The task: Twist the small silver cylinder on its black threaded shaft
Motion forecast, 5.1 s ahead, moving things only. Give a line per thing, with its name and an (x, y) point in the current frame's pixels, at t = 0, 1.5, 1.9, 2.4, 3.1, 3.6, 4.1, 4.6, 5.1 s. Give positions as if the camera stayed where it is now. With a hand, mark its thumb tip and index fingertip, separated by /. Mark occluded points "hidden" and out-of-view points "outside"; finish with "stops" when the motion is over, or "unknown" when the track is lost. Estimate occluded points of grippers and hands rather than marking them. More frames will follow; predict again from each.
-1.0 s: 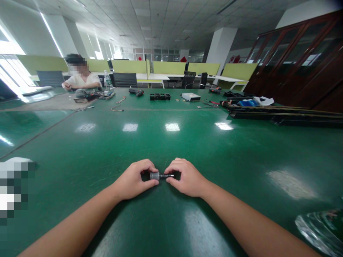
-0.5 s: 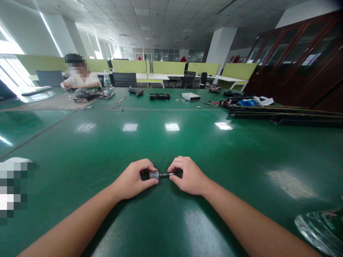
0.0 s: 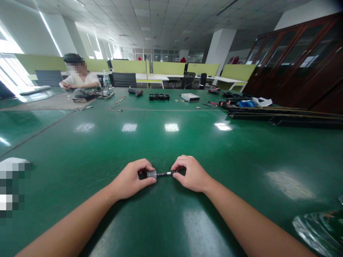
black coil spring: (175, 172) (166, 177) (166, 176) (166, 176) (166, 176) (166, 176) (177, 172) (164, 175) (164, 176)
right hand: (174, 174)/(173, 173) (163, 182)/(160, 177) (162, 182)/(159, 177) (162, 181)/(160, 176) (161, 183)/(159, 177) (162, 181)/(161, 177) (176, 175)/(175, 174) (168, 178)/(163, 171) (164, 181)/(160, 177)

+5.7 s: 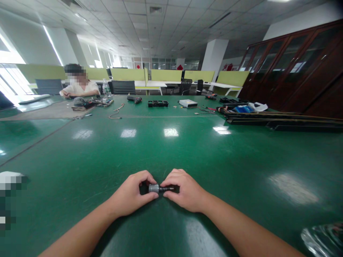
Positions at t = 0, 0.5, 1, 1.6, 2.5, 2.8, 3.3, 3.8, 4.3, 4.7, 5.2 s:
black coil spring: (167, 189) (167, 189) (167, 189) (175, 185) (166, 188) (166, 188) (166, 189) (167, 189) (167, 188) (168, 189) (171, 187)
right hand: (164, 195)/(160, 189) (166, 196)/(163, 190) (168, 194)/(167, 190) (175, 189)/(174, 187) (168, 191)/(160, 184) (167, 192)/(162, 188) (165, 193)/(160, 189) (165, 195)/(161, 190) (166, 195)/(165, 190) (168, 193)/(167, 190) (172, 191)/(171, 188)

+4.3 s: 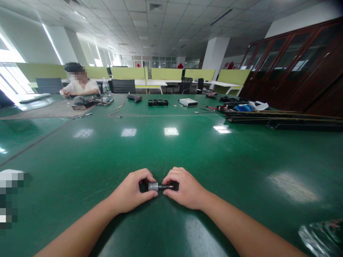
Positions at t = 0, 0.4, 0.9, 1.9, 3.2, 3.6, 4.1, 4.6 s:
right hand: (165, 193)/(164, 188) (168, 191)/(167, 188) (171, 188)/(171, 186) (170, 186)/(167, 184) (164, 193)/(160, 188) (165, 192)/(161, 188) (165, 194)/(162, 188) (165, 193)/(164, 189)

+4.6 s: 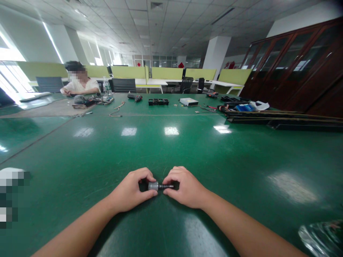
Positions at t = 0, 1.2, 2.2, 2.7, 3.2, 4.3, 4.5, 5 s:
black coil spring: (167, 186) (177, 181) (167, 187) (167, 187) (167, 187) (167, 186) (168, 186) (177, 182)
right hand: (165, 192)/(164, 188) (175, 184)/(175, 183) (166, 191)/(163, 188) (164, 192)/(160, 187) (165, 193)/(162, 189) (168, 191)/(169, 188) (168, 191)/(169, 188) (176, 185)/(177, 183)

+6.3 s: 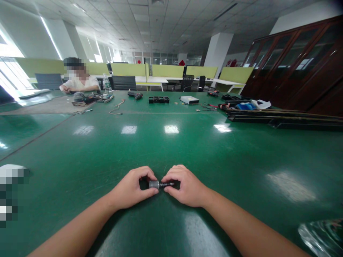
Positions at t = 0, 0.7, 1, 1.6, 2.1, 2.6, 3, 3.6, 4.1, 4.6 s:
black coil spring: (167, 184) (167, 184) (167, 185) (167, 185) (167, 185) (168, 185) (169, 185) (175, 179) (166, 186) (165, 184)
right hand: (165, 189)/(162, 185) (164, 190)/(161, 186) (165, 190)/(161, 187) (165, 192)/(163, 186) (166, 191)/(166, 187) (168, 190)/(167, 187) (169, 189)/(169, 187) (174, 182)/(174, 181) (168, 188)/(160, 180) (166, 186)/(160, 184)

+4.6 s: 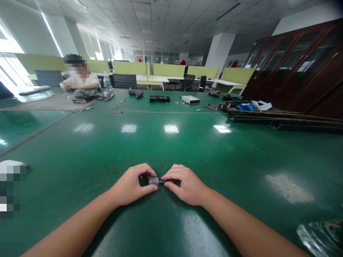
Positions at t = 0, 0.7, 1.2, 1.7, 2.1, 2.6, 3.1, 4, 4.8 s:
black coil spring: (166, 182) (167, 183) (166, 183) (167, 183) (168, 182) (176, 176) (174, 178) (167, 183) (167, 183)
right hand: (166, 184)/(160, 182) (163, 189)/(160, 183) (165, 188)/(161, 184) (167, 187)/(164, 184) (168, 187)/(168, 184) (175, 179)/(175, 178) (173, 182)/(171, 180) (166, 186)/(162, 183) (164, 190)/(160, 185)

